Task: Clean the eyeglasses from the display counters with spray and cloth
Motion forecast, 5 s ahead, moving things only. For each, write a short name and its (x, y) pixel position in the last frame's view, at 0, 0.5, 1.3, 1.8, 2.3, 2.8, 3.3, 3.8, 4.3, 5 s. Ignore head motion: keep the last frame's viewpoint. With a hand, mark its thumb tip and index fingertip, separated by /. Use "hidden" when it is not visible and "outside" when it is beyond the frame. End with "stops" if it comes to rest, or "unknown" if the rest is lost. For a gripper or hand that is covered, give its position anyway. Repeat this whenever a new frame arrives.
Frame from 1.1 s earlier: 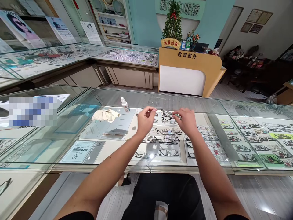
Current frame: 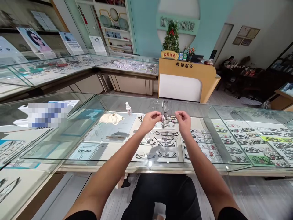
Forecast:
gray translucent-framed eyeglasses: (164, 114) hidden hidden hidden hidden hidden hidden hidden (169, 123) (162, 117)
left hand: (164, 116)/(162, 117) (176, 141)/(164, 137) unknown
right hand: (176, 112)/(175, 115) (214, 130)/(204, 118) unknown

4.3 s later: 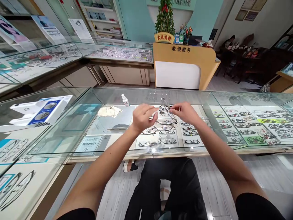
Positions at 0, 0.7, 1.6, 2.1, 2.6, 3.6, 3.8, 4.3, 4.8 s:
gray translucent-framed eyeglasses: (165, 111) (156, 104) (168, 100) stops
black round-framed eyeglasses: hidden (165, 105) (169, 105) (161, 98) (164, 103) (163, 105) (163, 104) (166, 104) (156, 99)
left hand: (157, 113)/(159, 110) (157, 107)/(156, 111) (168, 110)/(168, 111) (159, 103)/(158, 104) (164, 105)/(163, 106) (164, 106)/(162, 108) (163, 105)/(162, 107) (166, 107)/(165, 109) (157, 100)/(155, 101)
right hand: (170, 110)/(170, 113) (171, 115)/(172, 119) (180, 99)/(180, 104) (178, 98)/(176, 106) (167, 107)/(167, 107) (182, 98)/(181, 99) (181, 99)/(181, 98) (168, 105)/(168, 106) (173, 102)/(175, 104)

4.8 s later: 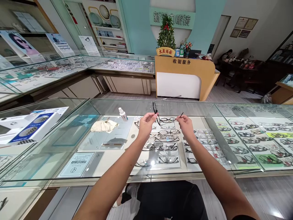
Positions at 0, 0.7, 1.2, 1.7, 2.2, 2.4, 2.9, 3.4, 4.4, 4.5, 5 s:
black round-framed eyeglasses: (157, 114) (166, 117) (169, 117) (175, 113) (169, 113) (165, 118) (160, 121) (167, 115) (171, 114) (170, 114) (168, 116)
small white spray bottle: (123, 115) (123, 115) (123, 115) (124, 115) (145, 116) (146, 118) (153, 117) (155, 119) (116, 111) (117, 112) (118, 114)
left hand: (158, 115)/(156, 116) (165, 121)/(165, 121) (145, 112)/(144, 107) (127, 114)/(126, 113) (142, 108)/(149, 115) (137, 107)/(149, 120) (155, 114)/(156, 120) (159, 117)/(158, 122) (122, 114)/(119, 110) (122, 114)/(120, 111) (126, 116)/(117, 111)
right hand: (176, 117)/(178, 119) (163, 127)/(164, 119) (166, 125)/(165, 120) (172, 121)/(171, 117) (170, 113)/(165, 115) (166, 120)/(161, 121) (161, 122)/(156, 126) (169, 116)/(164, 118) (173, 114)/(168, 115) (172, 115)/(167, 116) (171, 117)/(167, 118)

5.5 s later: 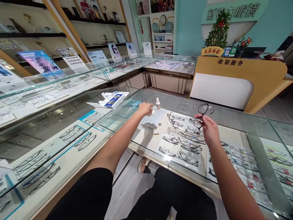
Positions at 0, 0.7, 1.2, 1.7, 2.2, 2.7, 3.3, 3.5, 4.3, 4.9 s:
black round-framed eyeglasses: (201, 116) (201, 115) (200, 116) (196, 117) (194, 119) (192, 120) (193, 120) (193, 120) (200, 118) (194, 118)
cream cleaning cloth: (152, 111) (147, 108) (160, 115) (181, 127) (180, 129) (182, 129) (182, 128) (180, 128) (207, 111) (198, 114)
left hand: (151, 112)/(152, 109) (143, 99)/(143, 98) (167, 91)/(163, 93) (197, 108)/(191, 110) (194, 109)/(192, 106) (193, 110)/(183, 116) (195, 110)/(184, 111) (194, 110)/(184, 116) (204, 112)/(198, 112) (197, 107)/(192, 113)
right hand: (203, 116)/(198, 117) (203, 116)/(197, 117) (202, 116)/(196, 117) (197, 118)/(191, 120) (195, 120)/(188, 124) (194, 121)/(187, 125) (193, 121)/(188, 125) (193, 121)/(188, 125) (202, 118)/(198, 122) (196, 120)/(192, 123)

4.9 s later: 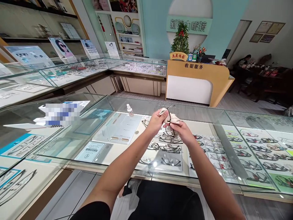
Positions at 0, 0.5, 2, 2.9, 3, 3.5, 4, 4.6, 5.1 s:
black round-framed eyeglasses: (168, 122) (168, 122) (168, 123) (171, 121) (171, 121) (172, 120) (183, 113) (179, 115) (179, 116)
cream cleaning cloth: (170, 117) (169, 118) (168, 118) (169, 116) (171, 114) (172, 115) (178, 122) (177, 126) (175, 127)
left hand: (169, 111)/(166, 117) (173, 116)/(168, 117) (168, 111)/(167, 118) (168, 110)/(169, 116) (172, 115)/(171, 113) (166, 108)/(170, 114) (175, 118)/(179, 124) (178, 122)/(182, 119) (176, 118)/(179, 118)
right hand: (170, 124)/(167, 127) (171, 123)/(169, 126) (169, 124)/(169, 128) (172, 121)/(169, 123) (174, 121)/(171, 122) (174, 120)/(171, 122) (186, 115)/(182, 115) (182, 116)/(179, 116) (179, 117)/(176, 118)

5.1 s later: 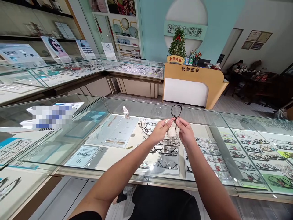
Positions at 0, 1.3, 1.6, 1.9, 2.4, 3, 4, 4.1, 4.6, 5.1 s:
black round-framed eyeglasses: (175, 119) (176, 118) (175, 119) (176, 119) (189, 114) (172, 123) (172, 120) stops
cream cleaning cloth: (172, 130) (172, 129) (172, 129) (172, 128) (168, 126) (162, 139) (169, 134) stops
left hand: (173, 121)/(176, 121) (172, 120)/(176, 121) (176, 124)/(175, 120) (172, 120)/(176, 121) (166, 114)/(169, 121) (167, 129)/(166, 137) (175, 126)/(174, 126) (174, 125)/(175, 126) (175, 124)/(175, 123) (174, 125)/(172, 126)
right hand: (176, 120)/(173, 121) (177, 120)/(175, 120) (176, 120)/(175, 120) (176, 120)/(175, 121) (188, 118)/(187, 116) (177, 127)/(166, 131) (173, 120)/(171, 121) stops

